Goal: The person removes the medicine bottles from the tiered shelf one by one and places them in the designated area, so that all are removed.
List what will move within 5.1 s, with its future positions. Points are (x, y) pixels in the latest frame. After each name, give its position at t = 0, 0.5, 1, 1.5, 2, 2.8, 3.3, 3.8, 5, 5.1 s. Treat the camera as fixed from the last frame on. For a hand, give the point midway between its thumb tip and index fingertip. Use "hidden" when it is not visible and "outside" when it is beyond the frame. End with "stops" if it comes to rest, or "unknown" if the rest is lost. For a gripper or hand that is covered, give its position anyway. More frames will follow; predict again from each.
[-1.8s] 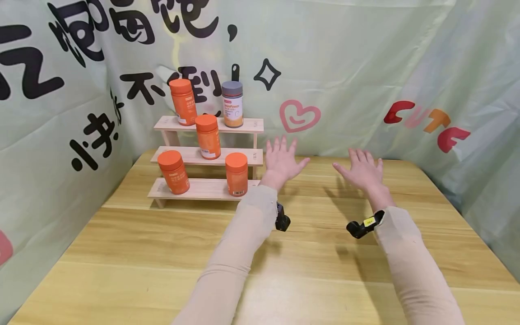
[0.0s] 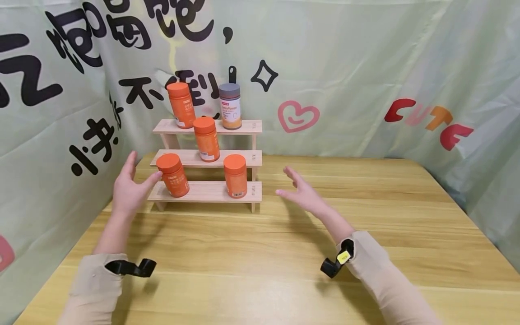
three-tier wooden shelf: (206, 162) (206, 162) (207, 162) (207, 162) (211, 164) (230, 168) (245, 168) (256, 170) (266, 171) (266, 171)
gray-capped bottle with white label: (231, 107) (231, 107) (231, 107) (230, 106) (235, 108) (256, 111) (272, 112) (284, 114) (294, 115) (294, 115)
orange medicine bottle: (181, 106) (181, 106) (181, 106) (181, 105) (186, 107) (206, 110) (221, 110) (232, 112) (241, 113) (241, 113)
orange medicine bottle: (206, 140) (206, 140) (206, 140) (207, 139) (211, 142) (232, 145) (247, 147) (259, 148) (269, 150) (269, 150)
orange medicine bottle: (173, 175) (173, 175) (173, 175) (173, 175) (178, 178) (197, 181) (212, 183) (224, 185) (234, 187) (234, 187)
orange medicine bottle: (236, 176) (236, 176) (236, 176) (236, 176) (242, 179) (263, 184) (278, 185) (291, 188) (301, 191) (301, 191)
left hand: (149, 160) (159, 186) (164, 187) unknown
right hand: (285, 178) (264, 185) (261, 190) (260, 190) (267, 193) (287, 198) (302, 200) (314, 203) (327, 205) (329, 204)

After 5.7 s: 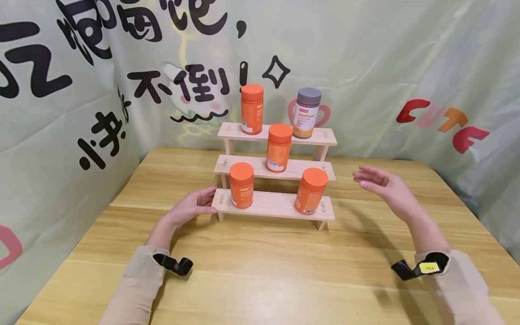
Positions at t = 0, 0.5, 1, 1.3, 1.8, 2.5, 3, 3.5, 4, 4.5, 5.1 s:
gray-capped bottle with white label: (306, 113) (306, 113) (306, 113) (306, 113) (306, 113) (313, 115) (346, 113) (371, 133) (362, 155) (355, 172) (355, 175)
right hand: (364, 175) (352, 134) (329, 105) (318, 103) (312, 107) (319, 110) (351, 107) (376, 127) (368, 152) (361, 169) (361, 173)

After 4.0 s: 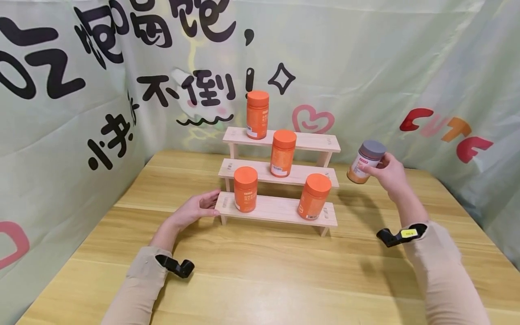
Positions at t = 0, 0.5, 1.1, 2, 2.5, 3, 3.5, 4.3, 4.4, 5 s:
gray-capped bottle with white label: (366, 162) (359, 178) (358, 182) (363, 183) stops
right hand: (371, 159) (364, 176) (364, 180) (372, 181) (392, 171) (396, 151) (367, 130) (310, 108) (302, 106) (275, 99)

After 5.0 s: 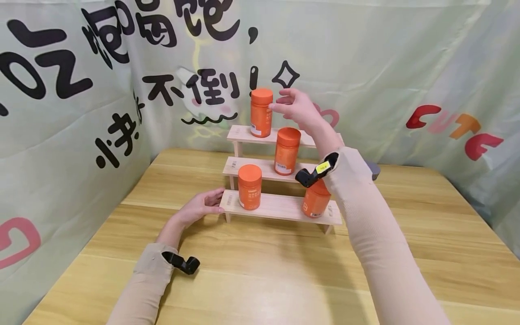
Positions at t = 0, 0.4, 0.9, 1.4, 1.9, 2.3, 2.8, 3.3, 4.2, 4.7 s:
orange medicine bottle: (261, 113) (261, 113) (261, 114) (262, 114) (279, 106) (300, 104) (335, 109) (373, 117) (414, 157) (413, 176)
right hand: (279, 97) (269, 99) (265, 103) (265, 103) (283, 95) (305, 94) (341, 96) (381, 106) (425, 150) (423, 170)

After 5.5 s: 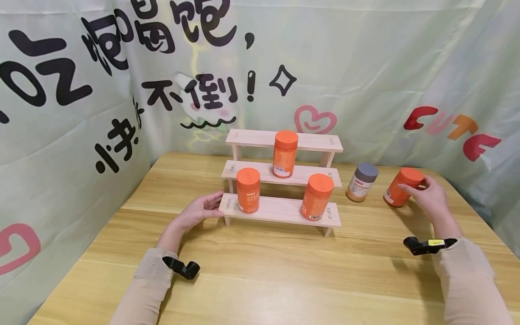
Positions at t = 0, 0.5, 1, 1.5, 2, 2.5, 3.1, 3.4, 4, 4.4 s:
right hand: (413, 181) (413, 182) (422, 173) (425, 154) (405, 142) (369, 136) (323, 135) (308, 138) (293, 142) (290, 143)

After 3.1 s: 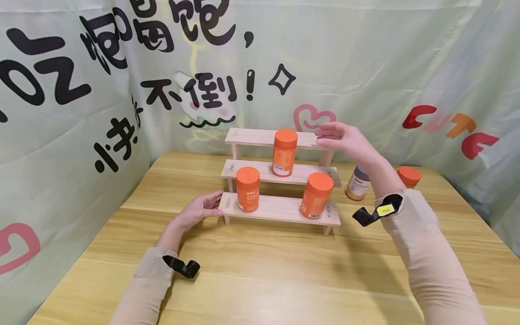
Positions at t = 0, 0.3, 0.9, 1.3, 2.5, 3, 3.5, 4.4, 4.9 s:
orange medicine bottle: (284, 153) (284, 153) (284, 153) (285, 153) (295, 153) (310, 152) (333, 151) (378, 160) (398, 176)
right hand: (323, 133) (308, 137) (293, 141) (289, 142) (300, 141) (316, 140) (340, 138) (390, 149) (412, 166)

